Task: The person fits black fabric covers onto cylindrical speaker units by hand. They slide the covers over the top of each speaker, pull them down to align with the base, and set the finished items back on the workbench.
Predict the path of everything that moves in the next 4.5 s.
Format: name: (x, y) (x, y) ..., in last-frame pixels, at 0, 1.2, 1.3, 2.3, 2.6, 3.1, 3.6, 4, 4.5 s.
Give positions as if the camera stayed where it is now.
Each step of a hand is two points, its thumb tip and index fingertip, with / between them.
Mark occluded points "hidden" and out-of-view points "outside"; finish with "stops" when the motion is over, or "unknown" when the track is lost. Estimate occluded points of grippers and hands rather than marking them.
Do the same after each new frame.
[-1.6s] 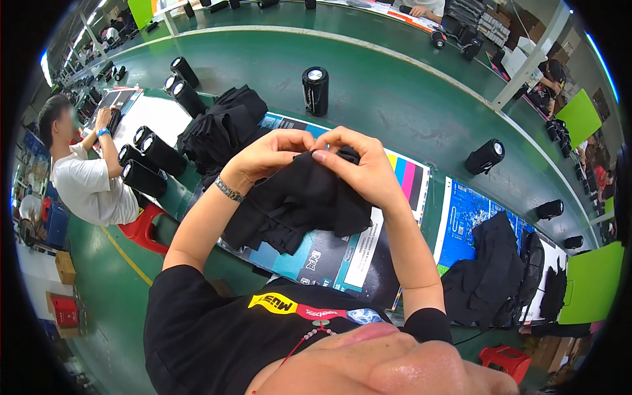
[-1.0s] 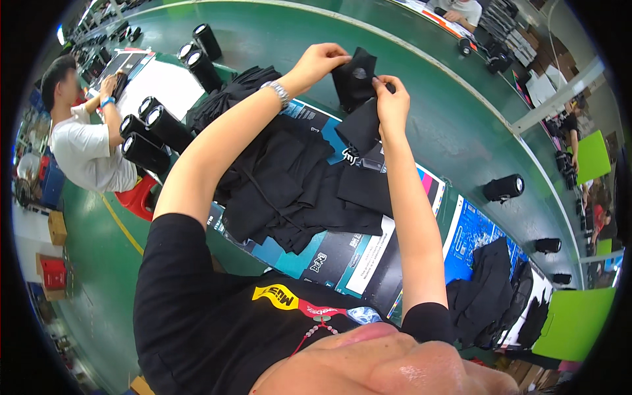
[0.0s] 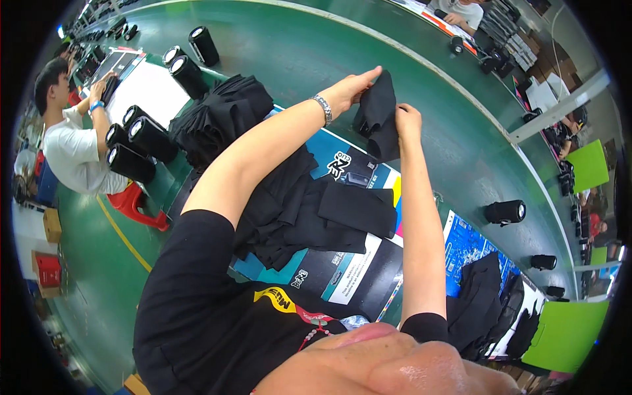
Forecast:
black cylindrical speaker: (364, 122) (397, 125) (395, 119) (416, 132) (418, 134) (421, 142) (429, 145) (451, 162) (469, 222)
black fabric cover: (377, 105) (394, 134) (392, 129) (409, 136) (412, 138) (430, 131) (433, 139) (448, 167) (466, 223)
black fabric cover: (385, 143) (388, 171) (386, 170) (407, 174) (410, 179) (419, 177) (443, 181) (424, 187) (432, 183)
left hand: (380, 75)/(380, 85) (406, 81)/(418, 101) (393, 73)/(413, 93) (431, 110)/(420, 112) (439, 111)/(431, 105) (449, 126)/(441, 119) (444, 92)/(443, 104) (440, 125)/(447, 144) (438, 127)/(435, 137)
right hand: (396, 106)/(395, 102) (410, 128)/(402, 135) (414, 126)/(400, 133) (415, 121)/(433, 121) (418, 125)/(429, 128) (428, 125)/(436, 131) (460, 138)/(455, 140) (457, 140)/(448, 143) (472, 166)/(462, 170)

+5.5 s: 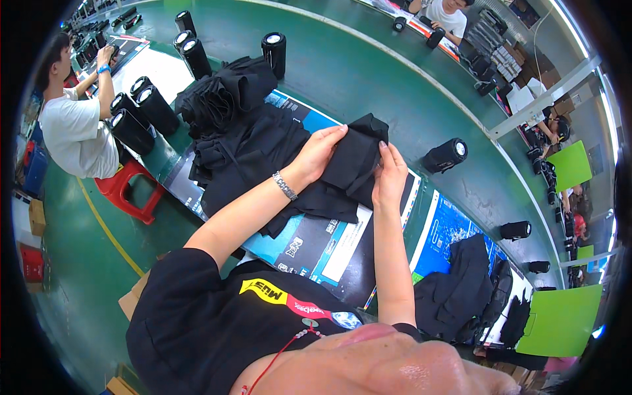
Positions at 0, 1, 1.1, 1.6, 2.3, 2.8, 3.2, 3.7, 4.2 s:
black cylindrical speaker: (274, 54) (274, 54) (274, 54) (274, 54) (274, 54) (274, 54) (274, 54) (274, 54) (364, 103)
black fabric cover: (354, 158) (357, 172) (354, 169) (363, 165) (332, 67) (329, 63) (374, 94) (372, 102) (361, 117)
left hand: (347, 127)/(355, 131) (359, 141)/(358, 138) (357, 137)/(354, 136) (352, 133)/(359, 138) (330, 54)/(334, 51) (319, 50)/(322, 49) (361, 79)/(362, 83) (375, 78)/(375, 87) (369, 100)/(369, 101)
right hand: (383, 142)/(379, 138) (376, 146)/(368, 138) (369, 149)/(361, 141) (379, 150)/(365, 141) (352, 73)/(350, 70) (347, 62)/(347, 63) (392, 90)/(387, 93) (384, 102)/(380, 108) (383, 121)/(383, 126)

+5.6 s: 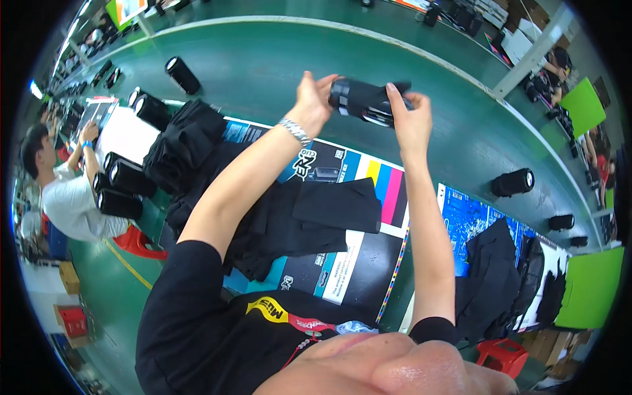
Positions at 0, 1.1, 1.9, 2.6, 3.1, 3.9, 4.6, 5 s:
black cylindrical speaker: (365, 102) (419, 133) (420, 130) (475, 219) stops
black fabric cover: (371, 102) (414, 117) (415, 136) (469, 227) stops
black fabric cover: (336, 205) (336, 205) (336, 205) (336, 205) (371, 168) (343, 179) (309, 152) (303, 135)
black fabric cover: hidden hidden hidden hidden (364, 193) (366, 160) (378, 176) (352, 170)
left hand: (304, 70)/(331, 72) (413, 88)/(403, 84) (402, 95)/(416, 117) (257, 195)/(245, 157) (283, 234)/(276, 205) (311, 145)/(321, 154) (298, 130)/(310, 131) (296, 133)/(292, 130)
right hand: (385, 84)/(398, 96) (392, 116)/(405, 99) (432, 116)/(423, 110) (330, 201)/(353, 166) (371, 168)/(360, 174) (363, 177)/(356, 168) (392, 151)/(374, 145) (347, 145)/(349, 136)

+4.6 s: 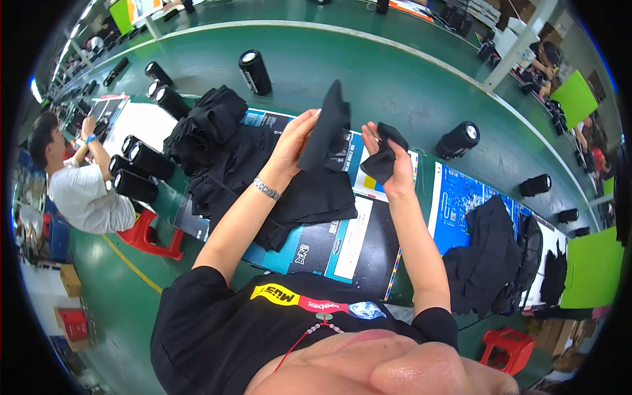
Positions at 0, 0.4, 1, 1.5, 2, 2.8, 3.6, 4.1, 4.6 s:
black cylindrical speaker: (255, 72) (255, 72) (255, 72) (255, 72) (255, 72) (255, 72) (255, 72) (352, 89) (373, 92)
black fabric cover: (325, 128) (324, 109) (309, 147) (288, 153) (279, 157) (288, 76) (355, 83) (357, 102) (372, 104)
black fabric cover: (383, 153) (363, 142) (341, 130) (350, 106) (336, 115) (320, 60) (382, 79) (381, 104) (393, 107)
left hand: (314, 112)/(325, 113) (317, 109)/(313, 107) (309, 130)/(316, 124) (284, 121)/(299, 119) (294, 144)/(304, 130) (289, 57)/(291, 54) (343, 77)/(343, 83) (355, 87)/(359, 88) (361, 85)/(364, 89)
right hand: (394, 130)/(378, 126) (358, 120)/(358, 114) (321, 139)/(325, 128) (331, 106)/(327, 110) (319, 131)/(319, 123) (316, 61)/(320, 54) (376, 80)/(378, 85) (379, 98)/(380, 105) (385, 107)/(386, 109)

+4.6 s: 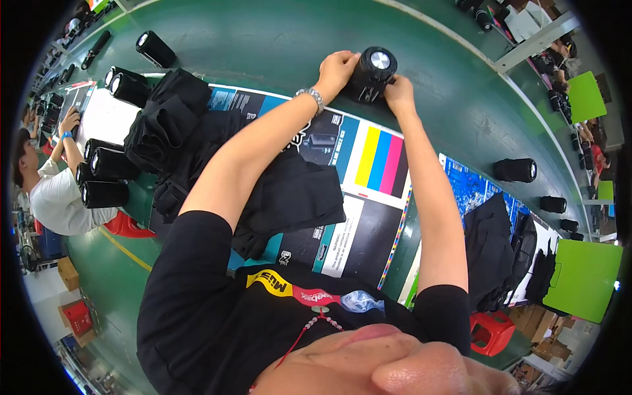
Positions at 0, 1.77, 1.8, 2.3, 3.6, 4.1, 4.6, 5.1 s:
black cylindrical speaker: (371, 75) (465, 131) (468, 134) (485, 166) stops
black fabric cover: (368, 82) (456, 116) (460, 119) (482, 168) stops
black fabric cover: (391, 81) (438, 91) (441, 92) (460, 114) (497, 159) (347, 140) (339, 141) (344, 137)
left hand: (355, 53)/(358, 57) (434, 78)/(425, 68) (435, 79)/(427, 69) (436, 45)/(430, 54) (376, 42)/(372, 45) (330, 111)/(334, 109) (328, 114)/(334, 117) (326, 106)/(334, 99)
right hand: (382, 81)/(383, 82) (420, 83)/(419, 79) (421, 83)/(420, 80) (458, 97)/(450, 96) (512, 146)/(484, 127) (374, 119)/(358, 115) (348, 137)/(342, 127) (347, 137)/(344, 122)

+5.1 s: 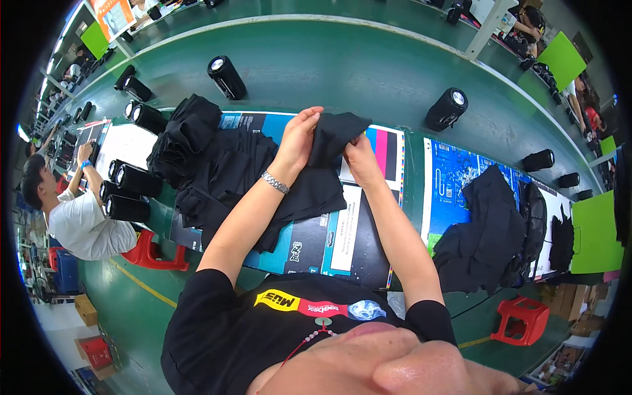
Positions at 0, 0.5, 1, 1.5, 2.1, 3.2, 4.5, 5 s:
black cylindrical speaker: (226, 77) (226, 77) (226, 77) (226, 77) (226, 77) (326, 77) (354, 66) (376, 70)
black fabric cover: (335, 137) (327, 121) (242, 84) (247, 67) (322, 74) (341, 93) (355, 69) (369, 74)
left hand: (316, 114)/(321, 108) (310, 101)/(322, 109) (219, 68)/(235, 67) (234, 58)/(234, 57) (305, 65)/(306, 66) (326, 79)/(324, 82) (345, 43)/(348, 40) (374, 54)/(360, 54)
right hand: (337, 136)/(333, 125) (331, 93)/(323, 88) (256, 61)/(252, 67) (258, 59)/(262, 55) (333, 54)/(331, 59) (352, 84)/(356, 93) (344, 90)/(354, 69) (362, 80)/(369, 73)

